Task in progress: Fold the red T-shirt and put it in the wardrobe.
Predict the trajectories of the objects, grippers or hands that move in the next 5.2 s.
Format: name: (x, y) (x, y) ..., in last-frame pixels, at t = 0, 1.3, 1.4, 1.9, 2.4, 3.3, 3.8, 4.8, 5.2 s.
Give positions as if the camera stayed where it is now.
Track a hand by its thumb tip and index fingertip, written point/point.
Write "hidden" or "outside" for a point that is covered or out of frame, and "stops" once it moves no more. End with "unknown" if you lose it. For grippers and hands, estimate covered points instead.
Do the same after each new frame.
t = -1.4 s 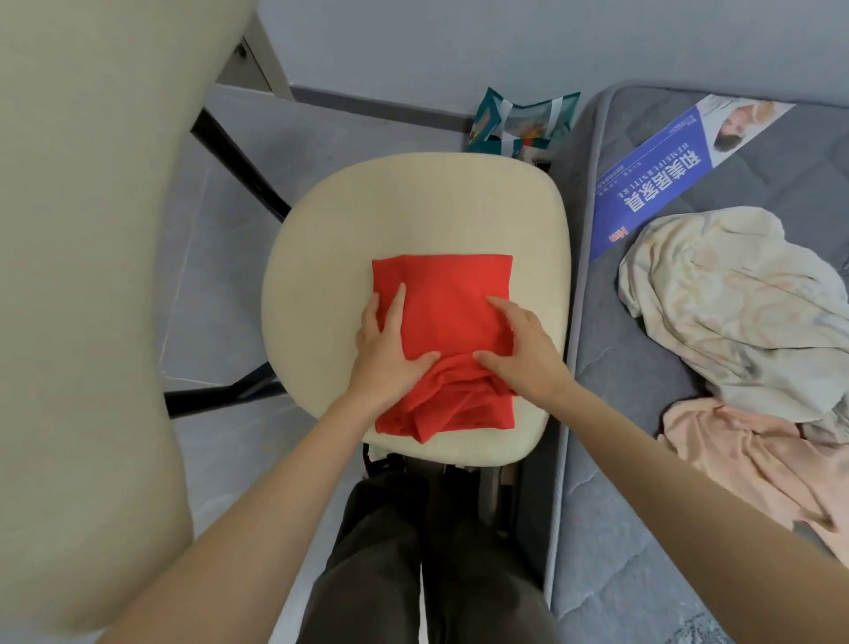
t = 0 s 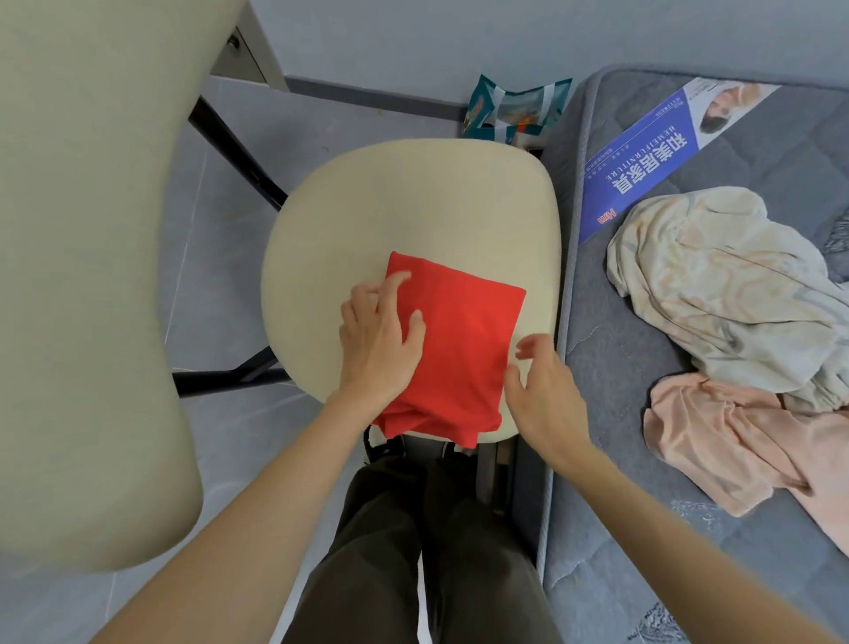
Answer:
red T-shirt: (451, 348) (436, 412) (364, 477) hidden hidden hidden hidden hidden hidden
left hand: (415, 309)/(403, 274) (339, 459)/(177, 322) (163, 620)/outside unknown
right hand: (509, 361)/(517, 348) (513, 367)/(578, 216) (473, 447)/(577, 178) unknown

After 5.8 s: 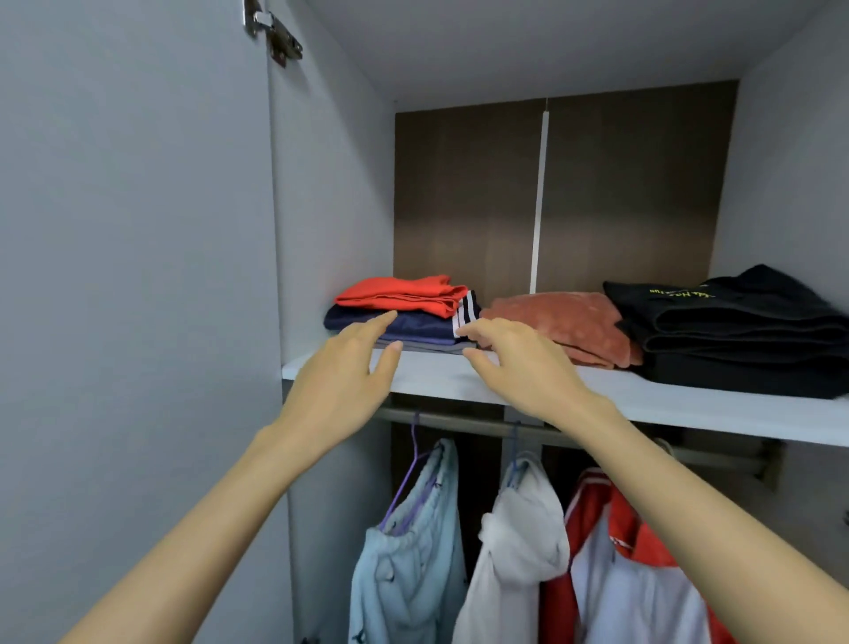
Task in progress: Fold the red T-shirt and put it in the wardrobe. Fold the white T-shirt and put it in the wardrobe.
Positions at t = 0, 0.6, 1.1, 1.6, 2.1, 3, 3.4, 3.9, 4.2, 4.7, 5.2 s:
left hand: (397, 339)/(393, 300) outside/(452, 638) unknown
right hand: (467, 346)/(457, 325) outside unknown

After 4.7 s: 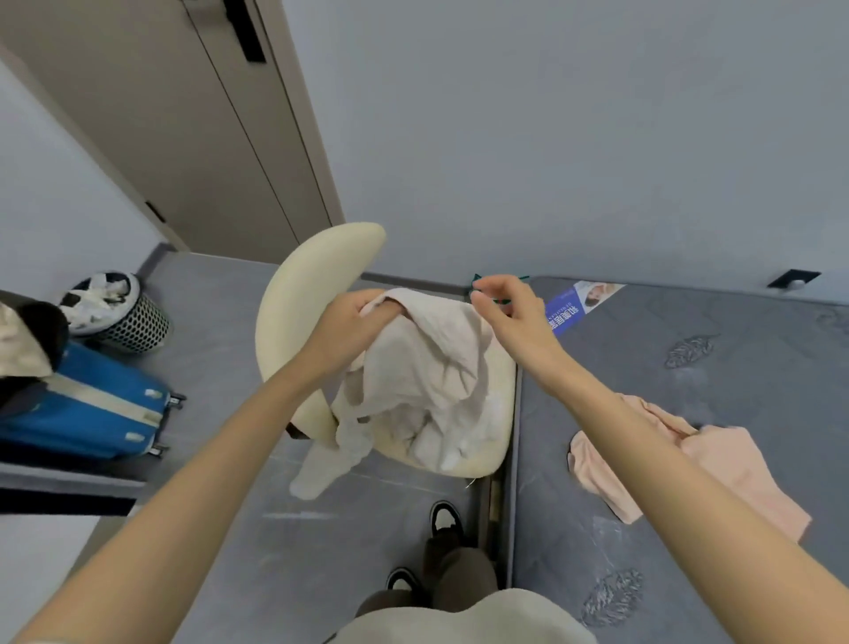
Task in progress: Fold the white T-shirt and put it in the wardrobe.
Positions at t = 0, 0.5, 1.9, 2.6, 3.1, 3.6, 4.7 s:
white T-shirt: (418, 378) (432, 393) (437, 413) (443, 331) (435, 370) (435, 383) (448, 368)
left hand: (401, 299)/(403, 319) (394, 275)/(396, 299) (369, 323)/(347, 354) (397, 278)/(402, 289) (380, 366)/(371, 359) (376, 387)/(371, 389) (432, 336)/(436, 331)
right hand: (471, 297)/(471, 286) (492, 345)/(481, 337) (518, 322)/(519, 335) (502, 262)/(507, 274) (447, 328)/(446, 331) (473, 365)/(487, 354) (478, 340)/(479, 338)

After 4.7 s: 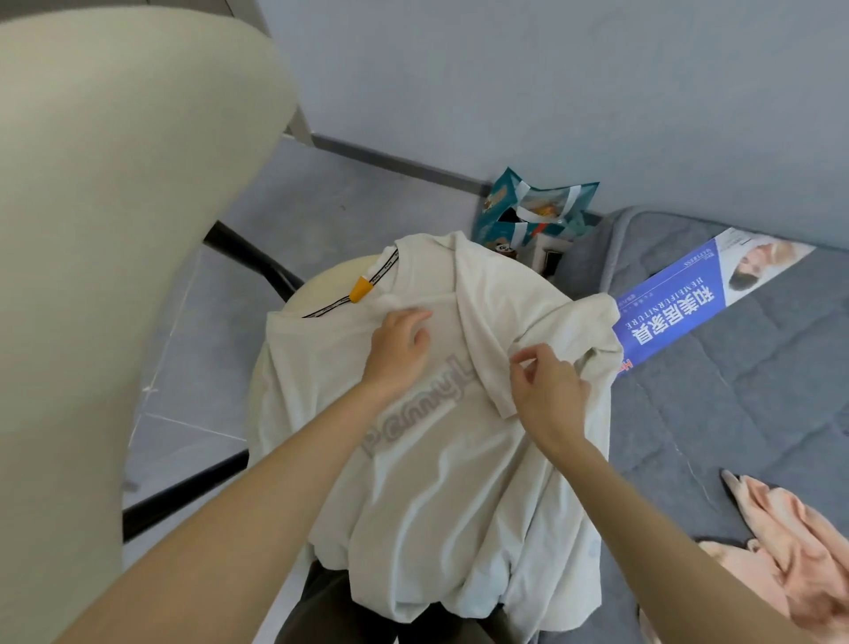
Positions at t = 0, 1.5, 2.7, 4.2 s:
left hand: (420, 333)/(429, 315) (407, 294)/(414, 315) (293, 342)/(270, 343) (296, 422)/(306, 388)
right hand: (515, 363)/(516, 355) (573, 327)/(563, 314) (416, 249)/(421, 245) (419, 450)/(413, 439)

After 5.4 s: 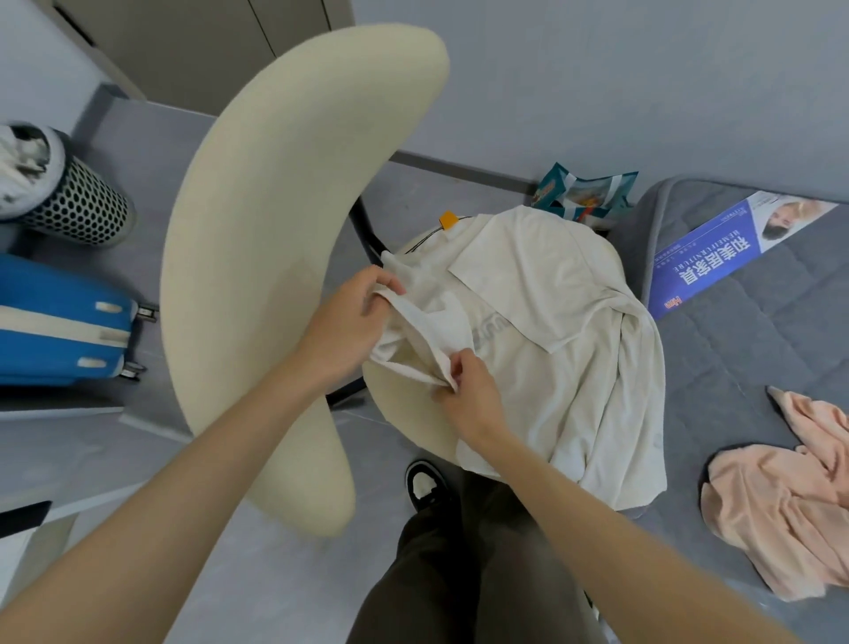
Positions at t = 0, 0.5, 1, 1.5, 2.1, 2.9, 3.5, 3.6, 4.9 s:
white T-shirt: (531, 345) (520, 354) (536, 343) (518, 333) (516, 346) (540, 370) (546, 374) (548, 377) (576, 381)
left hand: (380, 294)/(403, 291) (298, 327)/(320, 289) (399, 284)/(411, 285) (434, 357)/(393, 330) (502, 446)/(477, 440) (543, 458)/(528, 451) (566, 532)/(550, 528) (565, 533)/(553, 534) (617, 574)/(607, 560)
right hand: (440, 393)/(447, 380) (433, 442)/(434, 455) (475, 380)/(475, 380) (495, 360)/(499, 338) (602, 429)/(618, 400) (732, 436)/(736, 434) (700, 449)/(706, 454) (752, 444)/(753, 449) (761, 478)/(767, 493)

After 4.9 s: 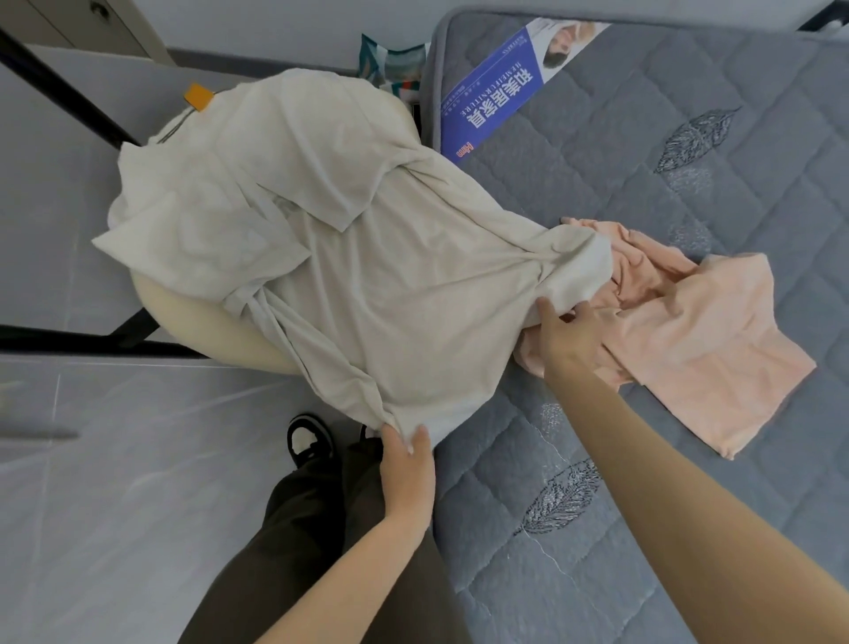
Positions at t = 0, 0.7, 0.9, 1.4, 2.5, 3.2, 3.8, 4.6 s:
white T-shirt: (365, 246) (382, 278) (379, 281) (341, 250) (304, 203) (410, 287) (401, 282) (388, 269)
left hand: (419, 422)/(412, 413) (439, 473)/(397, 460) (362, 397)/(358, 385) (187, 223)/(143, 197) (96, 114)/(92, 100) (354, 331)/(342, 301) (314, 266)/(314, 211) (245, 225)/(245, 223)
right hand: (547, 299)/(556, 312) (594, 334)/(610, 315) (503, 299)/(509, 284) (293, 156)/(285, 137) (247, 47)/(241, 40) (455, 248)/(451, 238) (456, 173)/(462, 158) (373, 141)/(365, 142)

